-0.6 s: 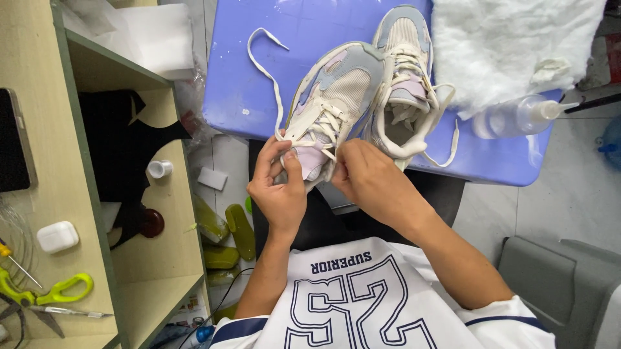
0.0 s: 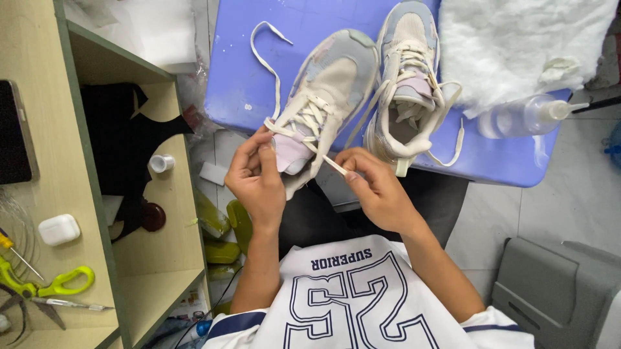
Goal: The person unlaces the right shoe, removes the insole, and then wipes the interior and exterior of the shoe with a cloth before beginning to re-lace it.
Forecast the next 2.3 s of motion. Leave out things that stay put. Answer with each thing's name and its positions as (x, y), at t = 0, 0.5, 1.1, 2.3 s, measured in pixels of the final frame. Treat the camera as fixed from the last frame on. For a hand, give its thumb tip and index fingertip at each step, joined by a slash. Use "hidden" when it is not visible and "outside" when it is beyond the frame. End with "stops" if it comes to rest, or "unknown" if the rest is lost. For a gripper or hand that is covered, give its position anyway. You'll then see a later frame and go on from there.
left hand: (267, 147)/(273, 137) (291, 163)/(287, 139) (290, 163)/(284, 137) (293, 139)/(293, 140)
right hand: (345, 170)/(345, 182) (325, 151)/(327, 150) (334, 153)/(333, 154) (338, 157)/(338, 148)

